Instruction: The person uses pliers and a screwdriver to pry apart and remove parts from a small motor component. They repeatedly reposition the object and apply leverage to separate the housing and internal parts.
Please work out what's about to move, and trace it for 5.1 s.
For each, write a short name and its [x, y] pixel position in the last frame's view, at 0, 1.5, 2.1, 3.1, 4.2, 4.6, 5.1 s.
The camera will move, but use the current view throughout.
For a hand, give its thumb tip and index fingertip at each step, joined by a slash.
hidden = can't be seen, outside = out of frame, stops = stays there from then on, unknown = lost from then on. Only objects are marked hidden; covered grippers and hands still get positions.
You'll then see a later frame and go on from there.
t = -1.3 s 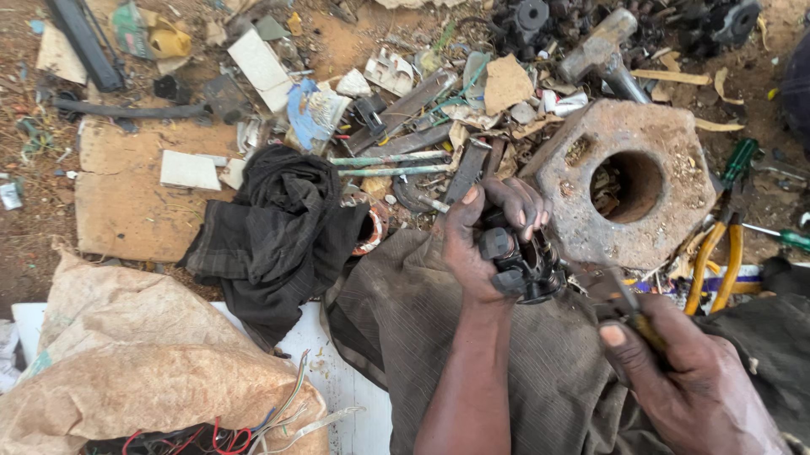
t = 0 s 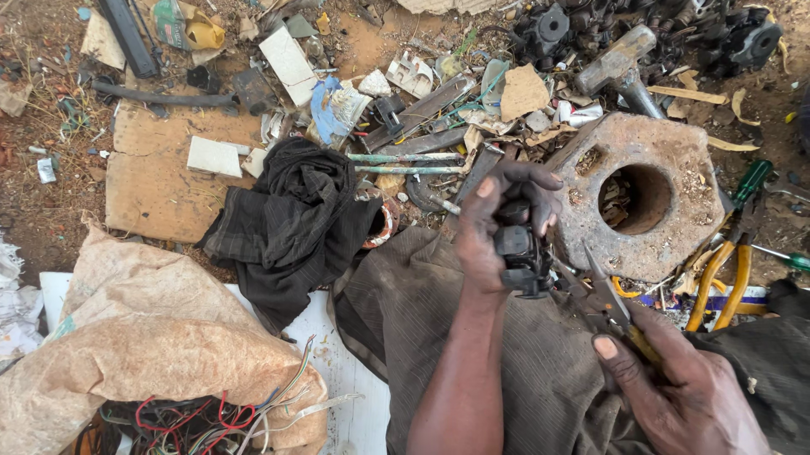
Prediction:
black motor stator with copper coils: [521, 257] [534, 258] [532, 269] [523, 279] [527, 278] [528, 280] [541, 278]
long-nose pliers with worn yellow handles: [616, 318] [626, 291] [624, 311] [620, 302] [620, 311] [609, 308] [659, 324]
left hand: [485, 182]/[549, 190] [522, 169]/[570, 226] [514, 176]/[558, 228] [532, 177]/[563, 251] [534, 180]/[558, 245] [548, 183]/[571, 255] [548, 180]/[575, 251]
right hand: [610, 355]/[629, 306] [647, 325]/[657, 281] [616, 345]/[638, 309] [649, 336]/[646, 291] [623, 342]/[634, 305] [631, 333]/[626, 297] [664, 352]/[681, 313]

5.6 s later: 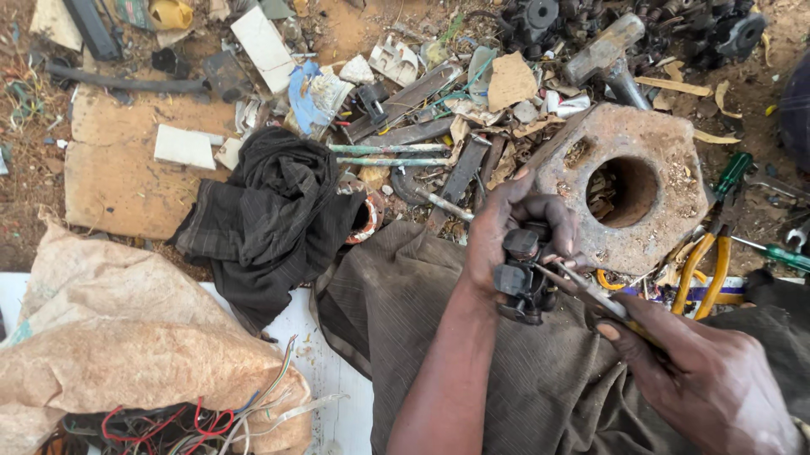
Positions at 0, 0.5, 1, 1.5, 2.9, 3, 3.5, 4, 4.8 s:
black motor stator with copper coils: [524, 272] [526, 264] [513, 267] [507, 262] [531, 271] [534, 266] [545, 253] [548, 253] [566, 236]
long-nose pliers with worn yellow handles: [605, 306] [601, 288] [585, 288] [576, 295] [563, 314] [586, 301] [621, 276] [623, 274] [650, 241]
left hand: [519, 171]/[554, 242] [514, 171]/[546, 225] [507, 174]/[540, 230] [497, 179]/[528, 216] [503, 210]/[534, 236] [506, 210]/[538, 230] [524, 193]/[552, 211] [520, 192]/[550, 212] [564, 194]/[568, 202]
right hand: [609, 335]/[628, 300] [596, 319]/[615, 285] [590, 318]/[601, 286] [578, 318]/[586, 313] [546, 324]/[545, 314] [571, 316]/[571, 304] [547, 303]/[557, 275] [554, 304]/[553, 277] [574, 275]/[591, 248]

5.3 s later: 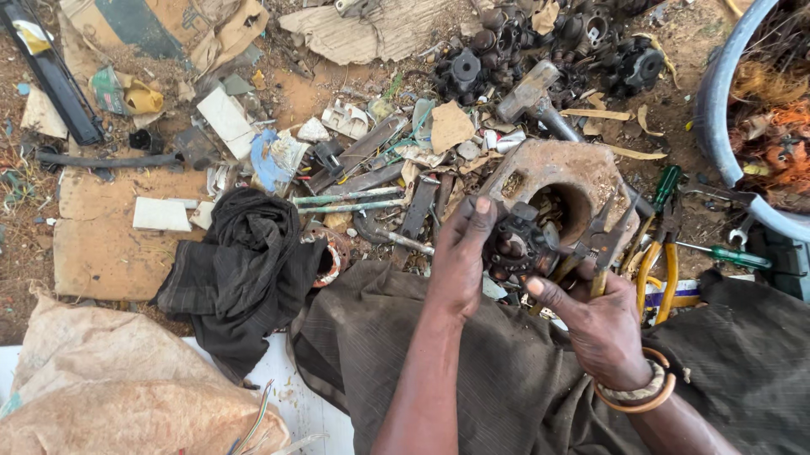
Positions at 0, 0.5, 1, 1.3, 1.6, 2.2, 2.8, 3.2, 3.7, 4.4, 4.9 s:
black motor stator with copper coils: [519, 246] [530, 238] [520, 246] [516, 249] [515, 247] [526, 251] [522, 259] [510, 253] [504, 260] [519, 242] [513, 232]
long-nose pliers with worn yellow handles: [597, 250] [606, 244] [611, 237] [609, 230] [603, 230] [624, 272] [628, 236] [597, 200] [603, 213] [616, 220] [615, 224]
left hand: [479, 203]/[501, 215] [491, 218]/[511, 206] [518, 243]/[500, 223] [510, 230]/[511, 217] [520, 250]/[512, 222] [471, 228]/[519, 197] [516, 239]/[538, 235] [484, 234]/[517, 234] [481, 235]/[518, 243] [504, 213]/[498, 203] [514, 232]/[478, 197]
right hand: [536, 285]/[541, 264] [559, 266]/[556, 253] [554, 270]/[554, 247] [549, 268]/[549, 238] [554, 257]/[551, 233] [557, 277]/[565, 243] [555, 256]/[564, 228] [539, 236]/[542, 206] [542, 253]/[549, 210] [569, 256]/[561, 229] [556, 267]/[557, 228]

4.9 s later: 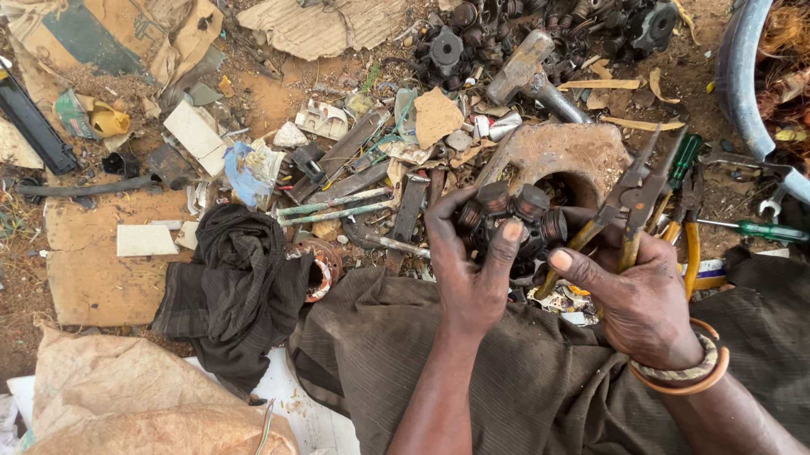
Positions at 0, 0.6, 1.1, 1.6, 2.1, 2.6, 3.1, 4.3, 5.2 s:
black motor stator with copper coils: [513, 227] [516, 231] [521, 236] [521, 251] [527, 248] [525, 257] [550, 265] [580, 263] [561, 233]
long-nose pliers with worn yellow handles: [625, 211] [652, 219] [660, 226] [650, 254] [676, 277] [678, 319] [681, 251] [727, 274] [728, 271]
left hand: [511, 232]/[472, 192] [524, 254]/[475, 196] [523, 268]/[492, 202] [532, 279]/[506, 221] [533, 297]/[514, 240] [526, 326]/[499, 281] [491, 279]/[535, 233] [505, 218]/[587, 208] [485, 199]/[568, 183]
right hand: [562, 261]/[562, 218] [566, 269]/[570, 224] [569, 266]/[573, 229] [563, 276]/[577, 246] [564, 273]/[589, 251] [561, 296]/[595, 278] [581, 278]/[608, 235] [625, 304]/[642, 263] [607, 305]/[632, 258]

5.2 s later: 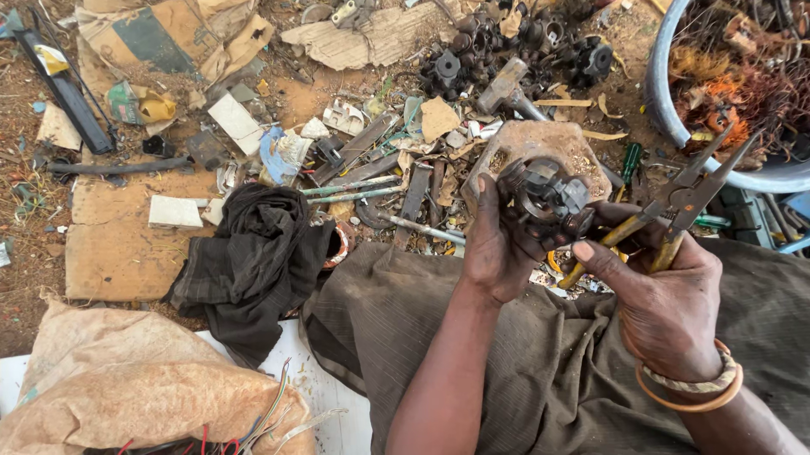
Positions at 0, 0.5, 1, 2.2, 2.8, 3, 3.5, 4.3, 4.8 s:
black motor stator with copper coils: [544, 202] [532, 211] [531, 207] [538, 206] [545, 232] [536, 249] [528, 256] [534, 259] [538, 254]
long-nose pliers with worn yellow handles: [671, 210] [650, 229] [648, 211] [624, 200] [627, 250] [622, 273] [613, 287] [616, 260] [633, 261]
left hand: [480, 182]/[546, 168] [469, 181]/[541, 168] [466, 185]/[530, 177] [479, 186]/[521, 179] [486, 188]/[536, 208] [482, 189]/[534, 227] [487, 193]/[536, 222] [493, 206]/[530, 230] [504, 206]/[531, 220]
right hand: [585, 252]/[601, 212] [563, 256]/[586, 223] [570, 245]/[588, 209] [567, 240]/[574, 214] [563, 267]/[583, 238] [551, 282]/[574, 265] [548, 287]/[573, 270] [561, 302]/[577, 263] [554, 289]/[577, 262]

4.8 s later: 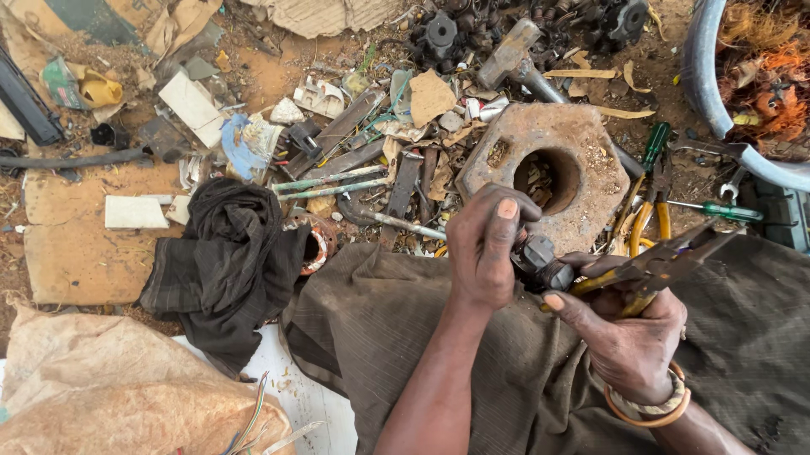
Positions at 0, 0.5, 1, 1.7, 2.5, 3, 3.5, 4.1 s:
black motor stator with copper coils: [538, 260] [527, 250] [510, 241] [516, 244] [524, 263] [553, 263] [553, 259] [523, 255]
long-nose pliers with worn yellow handles: [645, 272] [607, 254] [590, 288] [584, 290] [599, 303] [600, 268] [618, 245] [594, 319]
left hand: [501, 213]/[532, 221] [492, 197]/[502, 227] [477, 189]/[480, 221] [492, 199]/[503, 225] [515, 194]/[524, 238] [544, 192]/[572, 216] [540, 290]/[544, 227] [524, 279]/[526, 241]
right hand: [553, 295]/[582, 268] [552, 280]/[567, 259] [575, 313]/[578, 248] [644, 315]/[581, 261] [607, 333]/[575, 276] [563, 301]/[568, 243] [566, 280]/[597, 225] [608, 339]/[583, 317]

